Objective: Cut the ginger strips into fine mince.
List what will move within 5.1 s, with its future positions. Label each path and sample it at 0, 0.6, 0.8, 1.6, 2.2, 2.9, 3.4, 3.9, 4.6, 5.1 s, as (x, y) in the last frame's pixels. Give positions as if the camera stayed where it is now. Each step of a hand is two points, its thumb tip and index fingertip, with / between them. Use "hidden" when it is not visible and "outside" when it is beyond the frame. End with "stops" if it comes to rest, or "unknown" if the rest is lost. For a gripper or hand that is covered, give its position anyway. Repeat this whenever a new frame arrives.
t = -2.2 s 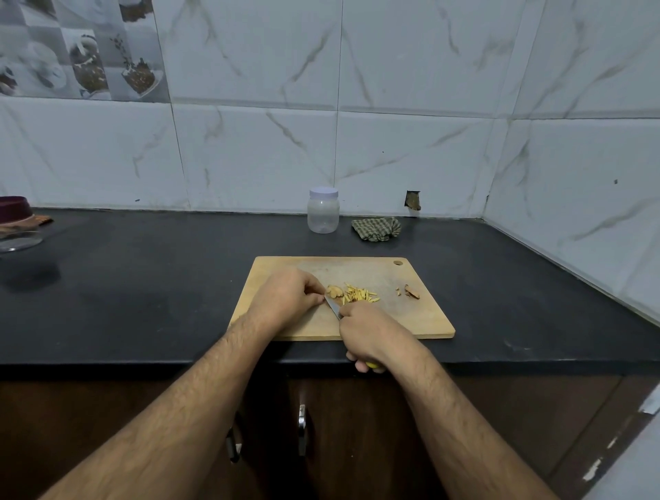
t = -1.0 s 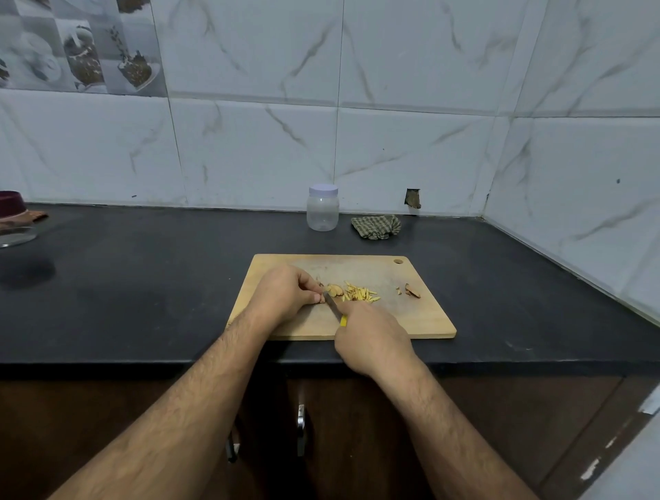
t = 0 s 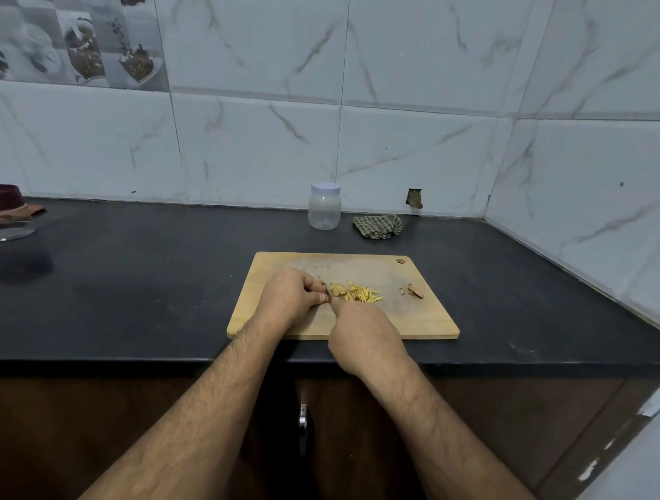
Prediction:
right hand: (341, 327)/(329, 299) (348, 331)/(336, 297) (343, 329)/(332, 293) (348, 342)/(335, 306) (344, 329)/(331, 298) (336, 325)/(324, 296) (344, 343)/(332, 306) (340, 330)/(327, 295) stops

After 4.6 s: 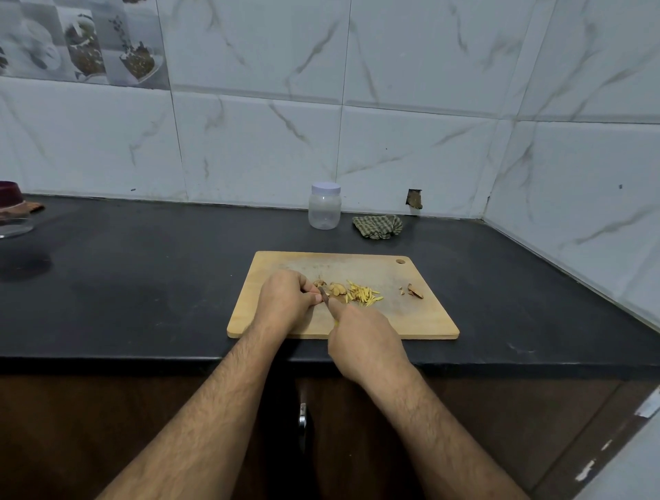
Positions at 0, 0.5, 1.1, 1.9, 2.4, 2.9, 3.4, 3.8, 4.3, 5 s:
small knife with yellow handle: (329, 305) (328, 304) (353, 320) (319, 276) (406, 263) (419, 262) (369, 288) (350, 297) (332, 315) (330, 313)
small ginger piece: hidden hidden hidden hidden (320, 283) (320, 283) (320, 283) (312, 282) (311, 295) (307, 296)
left hand: (319, 294)/(317, 297) (318, 294)/(316, 297) (312, 293)/(314, 298) (289, 286)/(295, 289) (292, 284)/(299, 288) (294, 285)/(297, 289) (320, 278)/(325, 274) (306, 280)/(309, 285) (308, 296)/(308, 297) (306, 291)/(308, 293)
right hand: (340, 327)/(325, 293) (338, 329)/(324, 303) (360, 335)/(348, 312) (327, 289)/(323, 286) (402, 282)/(403, 282) (422, 279)/(416, 284) (373, 298)/(359, 293) (358, 308)/(338, 290) (339, 331)/(326, 302) (335, 320)/(320, 300)

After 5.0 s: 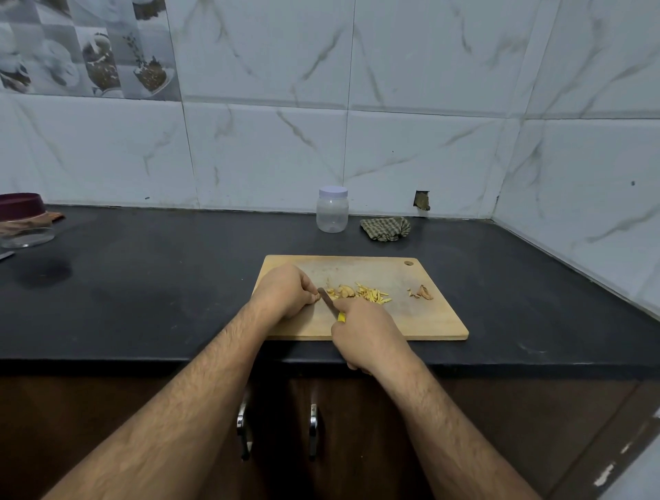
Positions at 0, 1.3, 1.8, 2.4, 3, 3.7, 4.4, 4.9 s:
small knife with yellow handle: (339, 314) (349, 319) (344, 279) (331, 287) (328, 289) (426, 271) (350, 311) (345, 313)
right hand: (344, 321)/(329, 302) (356, 332)/(340, 307) (345, 293)/(340, 291) (331, 302)/(326, 305) (329, 304)/(326, 306) (428, 286)/(421, 291) (356, 325)/(351, 324) (353, 322)/(352, 331)

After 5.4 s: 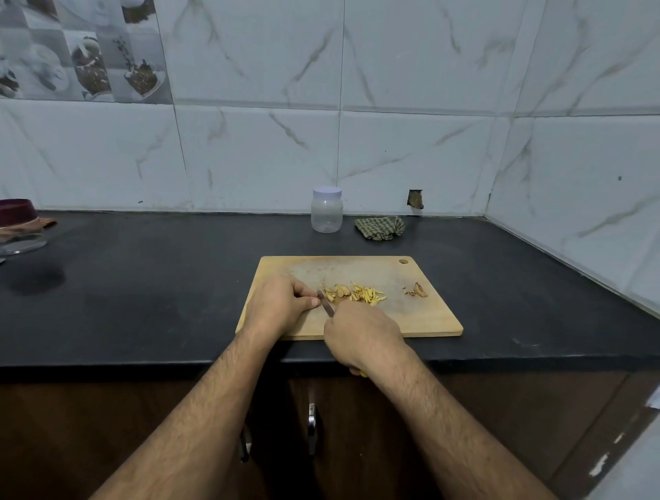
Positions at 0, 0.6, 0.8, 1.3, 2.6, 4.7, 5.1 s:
right hand: (339, 323)/(335, 326) (342, 348)/(341, 345) (343, 339)/(343, 337) (333, 331)/(333, 335) (332, 328)/(333, 328) unknown

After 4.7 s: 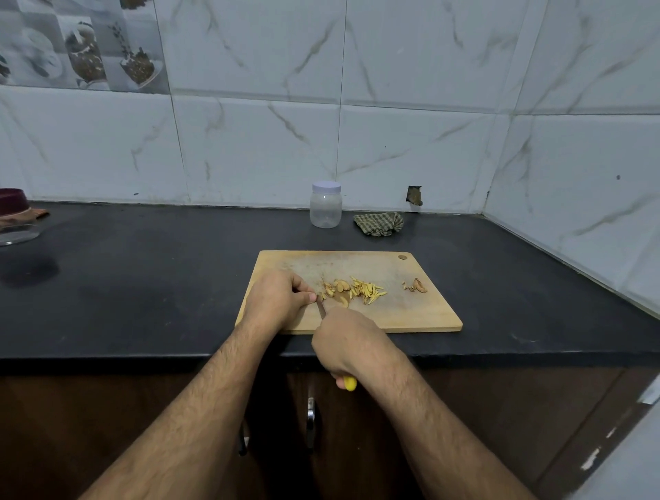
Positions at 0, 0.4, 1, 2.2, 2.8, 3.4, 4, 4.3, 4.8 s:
small knife with yellow handle: hidden (336, 317) (347, 314) (361, 292) (368, 294) (367, 323) (360, 322) (355, 321) (354, 325)
left hand: (315, 292)/(312, 296) (311, 290)/(312, 294) (326, 295)/(321, 293) (324, 287)/(317, 274) (331, 296)/(336, 293) (334, 305)/(337, 294) (334, 301)/(332, 303) stops

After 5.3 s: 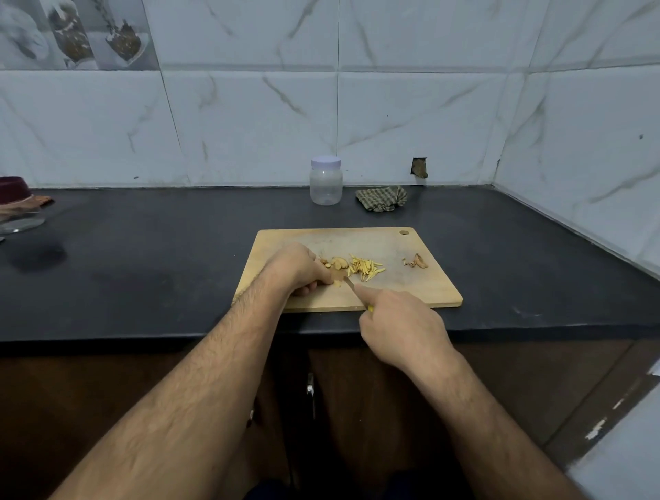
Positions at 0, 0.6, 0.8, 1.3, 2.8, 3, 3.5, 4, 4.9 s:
small knife with yellow handle: (364, 302) (357, 302) (357, 302) (352, 298) (372, 294) (377, 293) (371, 280) stops
left hand: (334, 282)/(323, 281) (331, 278)/(324, 280) (332, 280)/(325, 278) (328, 280)/(323, 276) (307, 262)/(307, 269) (311, 259)/(306, 270) (317, 264)/(310, 249) (311, 251)/(316, 251) (315, 261)/(321, 263)
right hand: (371, 307)/(352, 270) (358, 301)/(339, 273) (357, 299)/(338, 271) (354, 296)/(337, 268) (378, 299)/(359, 267) (379, 294)/(363, 276) (376, 283)/(361, 273) (359, 279)/(350, 265) (363, 283)/(354, 268)

